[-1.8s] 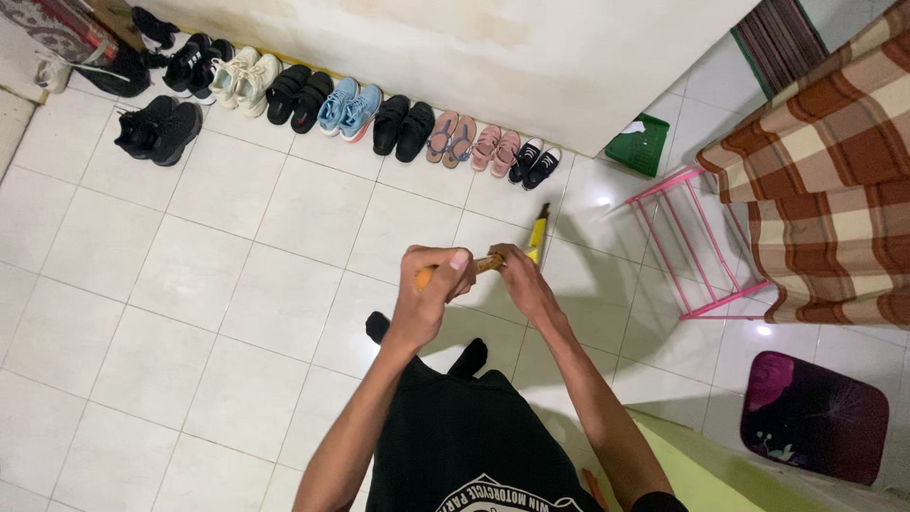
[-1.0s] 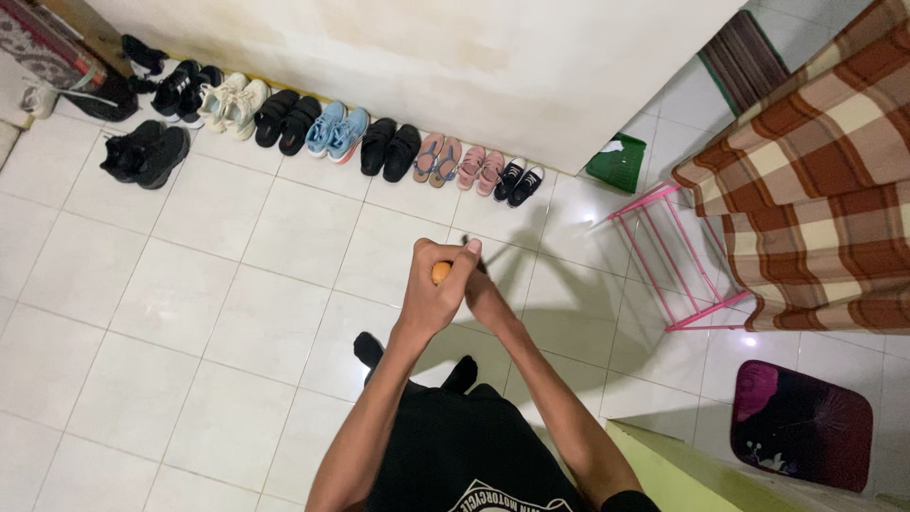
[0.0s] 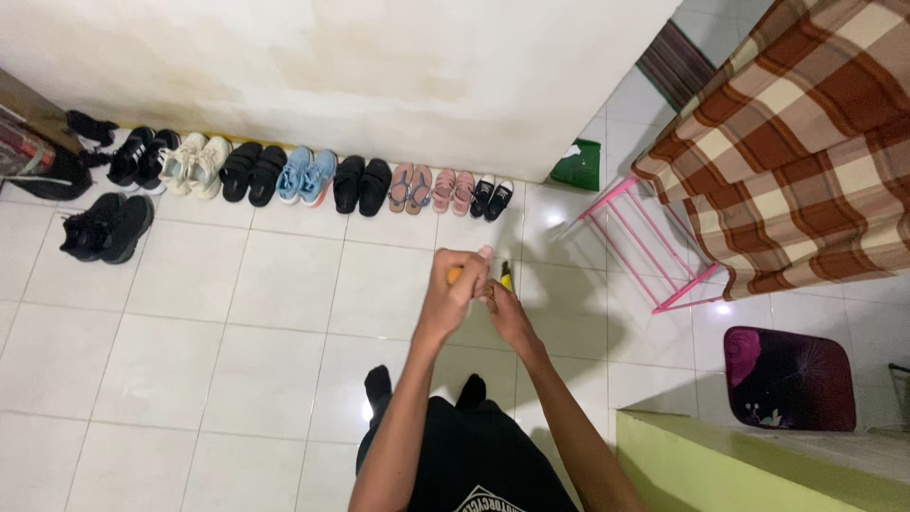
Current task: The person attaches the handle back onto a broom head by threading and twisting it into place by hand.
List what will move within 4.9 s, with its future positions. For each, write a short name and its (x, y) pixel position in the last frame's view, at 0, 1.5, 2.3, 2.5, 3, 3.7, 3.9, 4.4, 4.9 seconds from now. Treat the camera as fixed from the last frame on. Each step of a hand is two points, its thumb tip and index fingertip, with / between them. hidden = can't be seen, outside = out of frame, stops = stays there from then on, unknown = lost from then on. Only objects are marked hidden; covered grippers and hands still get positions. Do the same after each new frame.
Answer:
broom with yellow head and patterned handle: (488, 284) (423, 291) (343, 268) (343, 280) (395, 299) (377, 285) (375, 289) (370, 297) (397, 320)
left hand: (486, 251)/(474, 289) (391, 229)/(370, 259) (320, 234)/(308, 272) (279, 211)/(276, 259) (330, 232)/(318, 272) (338, 243)/(314, 277) (309, 241)/(285, 280) (303, 242)/(284, 282) (358, 268)/(332, 299)
right hand: (488, 297)/(483, 285) (432, 297)/(438, 289) (365, 289)/(375, 281) (355, 287)/(368, 284) (407, 302)/(420, 298) (382, 297)/(388, 291) (363, 294)/(365, 297) (390, 305)/(396, 295) (420, 329)/(424, 317)

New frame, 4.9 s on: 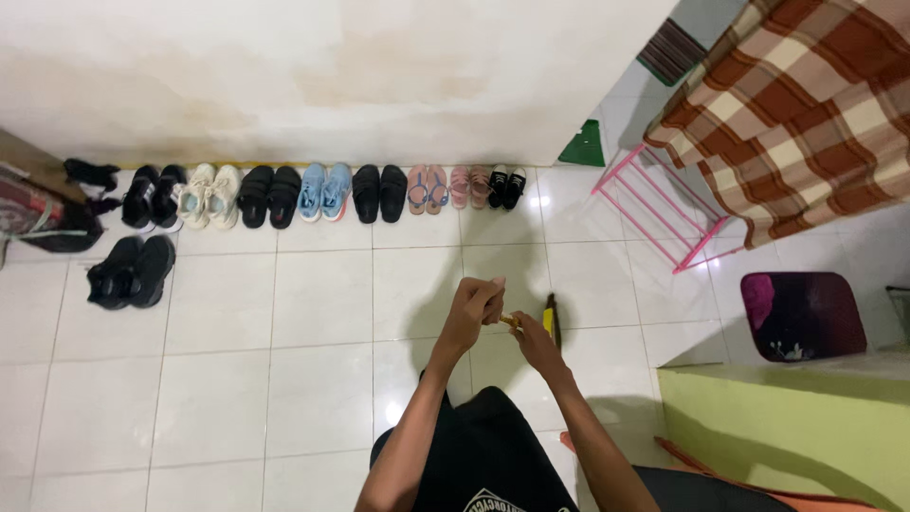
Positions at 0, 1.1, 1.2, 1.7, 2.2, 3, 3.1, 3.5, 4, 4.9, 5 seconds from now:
broom with yellow head and patterned handle: (510, 321) (463, 298) (457, 307) (439, 395) (465, 420) (441, 416) (430, 411) (386, 399) (469, 464) outside outside
left hand: (500, 277)/(478, 312) (494, 323)/(483, 363) (485, 326)/(472, 368) (431, 451)/(415, 499) (411, 470)/outside (404, 463)/(377, 507) (391, 460)/(364, 503) (327, 416)/(299, 453) (444, 484)/(411, 494) outside outside
right hand: (511, 327)/(512, 314) (459, 304)/(452, 290) (454, 316)/(446, 303) (438, 385)/(432, 371) (476, 401)/(471, 387) (435, 405)/(435, 395) (423, 401)/(423, 390) (395, 384)/(398, 372) (466, 446)/(473, 435) outside outside

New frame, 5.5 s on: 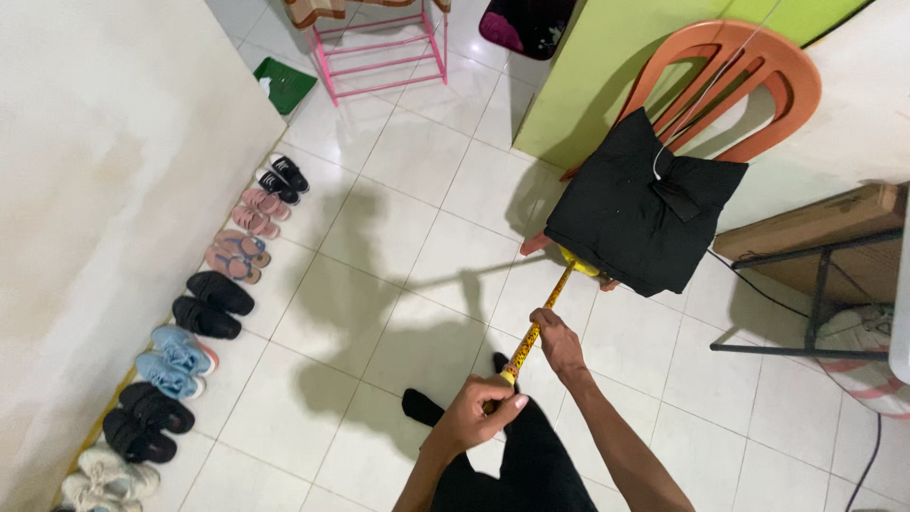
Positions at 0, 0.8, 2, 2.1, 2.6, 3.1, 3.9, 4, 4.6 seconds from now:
broom with yellow head and patterned handle: (535, 331) (579, 316) (599, 323) (599, 330) (604, 341) (618, 344) (570, 299) (566, 321) (611, 363)
left hand: (523, 402)/(495, 421) (577, 384)/(585, 404) (601, 377)/(621, 402) (606, 377)/(623, 406) (647, 382)/(662, 418) (656, 383)/(655, 413) (693, 313)/(668, 358) (720, 323)/(682, 372) (652, 339)/(637, 387)
right hand: (546, 331)/(534, 319) (579, 305)/(564, 298) (582, 319)/(571, 305) (582, 324)/(570, 310) (568, 364)/(557, 341) (581, 337)/(574, 325) (557, 317)/(545, 308) (560, 318)/(549, 314) (565, 351)/(564, 342)

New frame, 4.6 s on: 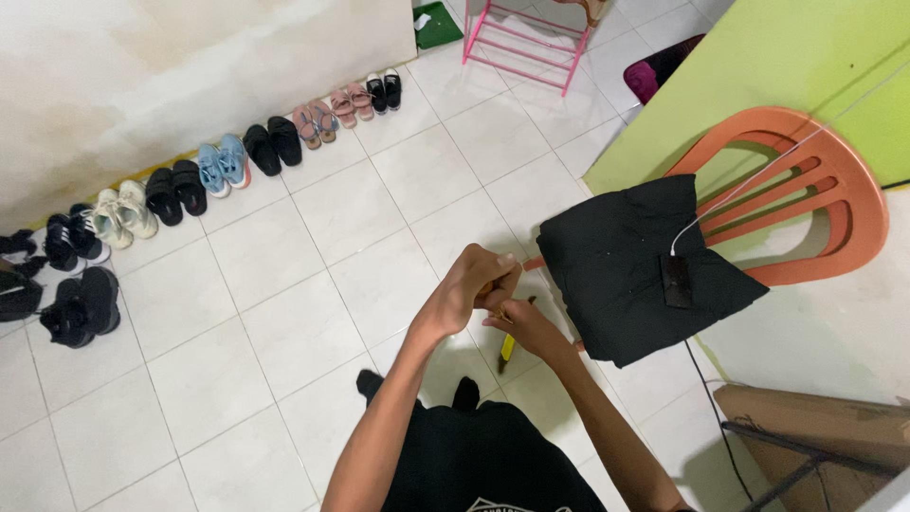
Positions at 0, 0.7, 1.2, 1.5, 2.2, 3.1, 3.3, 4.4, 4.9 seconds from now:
broom with yellow head and patterned handle: (499, 319) (461, 257) (436, 216) (422, 193) (414, 177) (411, 205) (408, 220) (390, 199) (385, 177)
left hand: (504, 250)/(479, 298) (506, 205)/(468, 234) (441, 124)/(406, 164) (401, 111)/(375, 146) (419, 129)/(383, 150) (395, 130)/(369, 156) (402, 138)/(373, 165) (346, 129)/(326, 164) (359, 137)/(335, 168)
right hand: (486, 316)/(492, 313) (463, 255)/(465, 257) (437, 220)/(440, 215) (427, 224)/(433, 221) (415, 200)/(415, 205) (414, 231)/(423, 234) (424, 237)/(427, 238) (399, 225)/(413, 225) (398, 222)/(398, 226)

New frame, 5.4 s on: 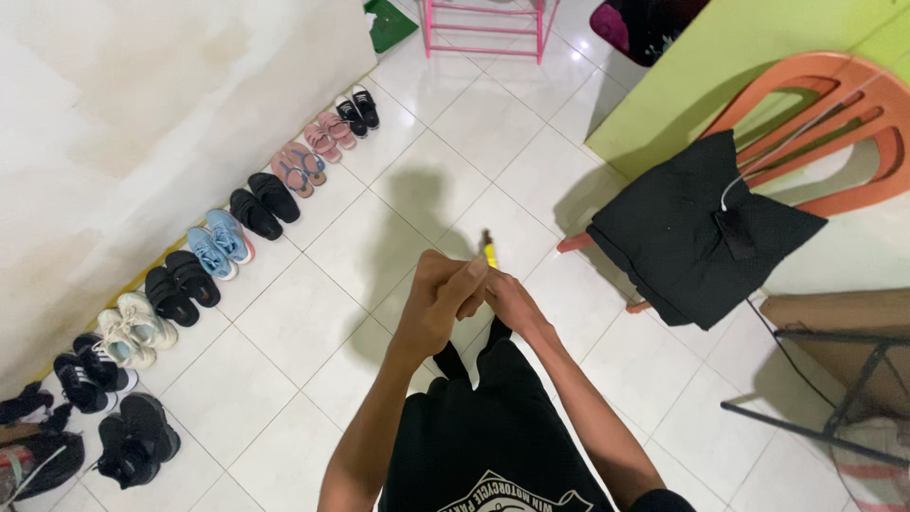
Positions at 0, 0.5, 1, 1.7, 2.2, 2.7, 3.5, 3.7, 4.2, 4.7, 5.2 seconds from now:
broom with yellow head and patterned handle: (489, 262) (584, 303) (601, 269) (689, 309) (788, 331) (808, 341) (824, 319) (854, 321) (834, 306) (829, 312) (851, 327)
left hand: (475, 263)/(458, 313) (587, 266)/(553, 293) (624, 248)/(586, 280) (738, 273)/(688, 302) (849, 353)/(818, 373) (833, 357)/(826, 390) (909, 337)/(893, 373) outside (889, 322)/(870, 355) outside outside
right hand: (478, 285)/(474, 283) (572, 311)/(576, 301) (561, 283)/(553, 282) (652, 322)/(653, 310) (739, 336)/(741, 321) (763, 325)/(763, 314) (757, 320)/(758, 307) (779, 322)/(779, 315) (781, 288)/(782, 282) (756, 310)/(761, 307) (751, 340)/(750, 339)

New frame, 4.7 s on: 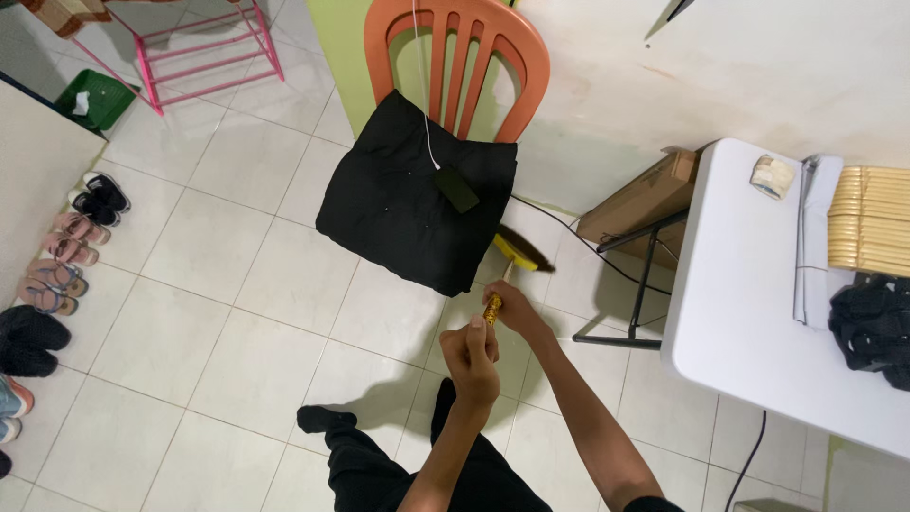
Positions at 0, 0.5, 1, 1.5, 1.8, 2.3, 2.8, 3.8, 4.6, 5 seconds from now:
broom with yellow head and patterned handle: (493, 303) (492, 320) (507, 342) (529, 340) (523, 344) (491, 347) (459, 412) (439, 494) outside outside
left hand: (476, 317)/(481, 361) (479, 319)/(479, 370) (475, 350)/(478, 397) (511, 327)/(502, 365) (508, 330)/(495, 374) (475, 351)/(472, 400) (414, 454)/(408, 492) outside outside outside
right hand: (490, 303)/(488, 299) (475, 340)/(481, 338) (505, 336)/(501, 323) (529, 338)/(531, 321) (516, 339)/(517, 324) (475, 356)/(477, 339) (446, 406)/(452, 382) (448, 452)/(441, 428) (446, 506)/(446, 484) (510, 495)/(511, 478)

